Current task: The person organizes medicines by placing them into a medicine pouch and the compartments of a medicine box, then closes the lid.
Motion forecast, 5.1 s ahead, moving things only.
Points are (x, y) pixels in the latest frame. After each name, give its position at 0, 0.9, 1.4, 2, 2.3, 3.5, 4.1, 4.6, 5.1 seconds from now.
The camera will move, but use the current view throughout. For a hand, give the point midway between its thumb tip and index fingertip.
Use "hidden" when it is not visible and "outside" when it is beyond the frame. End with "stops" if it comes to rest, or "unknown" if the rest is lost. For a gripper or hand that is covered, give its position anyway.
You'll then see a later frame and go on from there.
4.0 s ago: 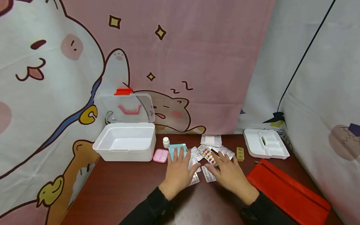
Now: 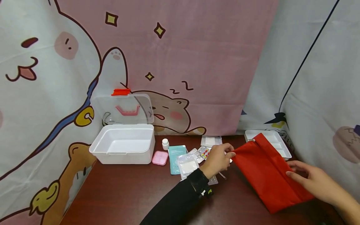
red zippered medicine pouch: (271, 174) (268, 174) (270, 174) (264, 178) (261, 177) stops
left hand: (238, 155) (234, 153) (236, 155) (248, 174) (252, 170) (252, 174) (243, 184) (239, 182) (235, 173)
right hand: (289, 170) (274, 162) (271, 160) (260, 164) (260, 164) (259, 160) (270, 159) (272, 161) (267, 162)

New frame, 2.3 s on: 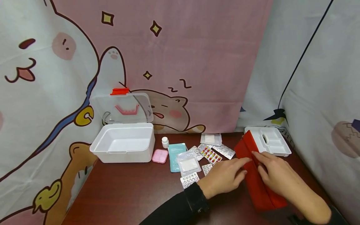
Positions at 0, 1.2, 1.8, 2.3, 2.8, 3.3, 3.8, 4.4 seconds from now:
left hand: (250, 167) (251, 171) (242, 181) (238, 179) (234, 170) (211, 158) (210, 171) (210, 173)
right hand: (258, 161) (258, 157) (269, 156) (271, 158) (266, 159) (271, 158) (270, 159) (261, 160)

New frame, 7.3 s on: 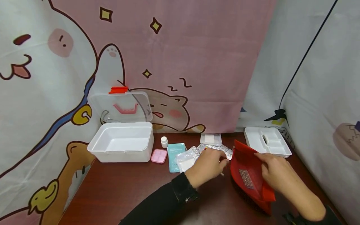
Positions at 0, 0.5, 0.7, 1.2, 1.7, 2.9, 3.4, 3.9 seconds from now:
silver blister pack of round tablets: (191, 181) (191, 181) (193, 179) (192, 179) (194, 178) (242, 170) (247, 174) (251, 184)
left hand: (229, 161) (201, 171) (194, 178) (191, 183) (196, 177) (245, 163) (249, 175) (249, 178)

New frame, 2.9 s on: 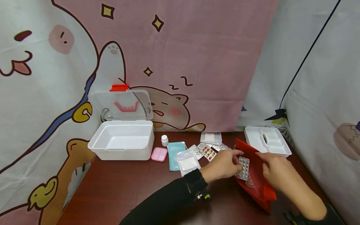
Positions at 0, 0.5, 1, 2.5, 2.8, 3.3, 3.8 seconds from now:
silver blister pack of round tablets: (243, 169) (247, 173) (251, 183) (253, 185) stops
left hand: (245, 162) (249, 174) (249, 177) (182, 159) (180, 159) (179, 157) (183, 148)

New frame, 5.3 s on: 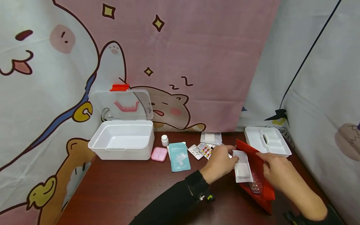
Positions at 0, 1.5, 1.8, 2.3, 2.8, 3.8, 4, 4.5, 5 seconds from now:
small silver blister pack: (196, 152) (196, 152) (196, 152) (196, 152) (196, 152) (196, 152) (196, 149) (212, 146) (242, 163)
left hand: (240, 154) (245, 162) (238, 154) (213, 146) (193, 149) (196, 149) (196, 144) (212, 139) (245, 154)

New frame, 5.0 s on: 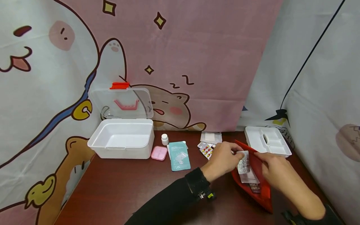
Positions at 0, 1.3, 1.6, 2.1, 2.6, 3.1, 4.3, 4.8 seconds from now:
small silver blister pack: (243, 162) hidden hidden hidden (247, 176) stops
red and yellow capsule blister pack: (207, 152) (207, 152) (207, 152) (207, 152) (207, 152) (214, 156) (215, 148) (227, 143)

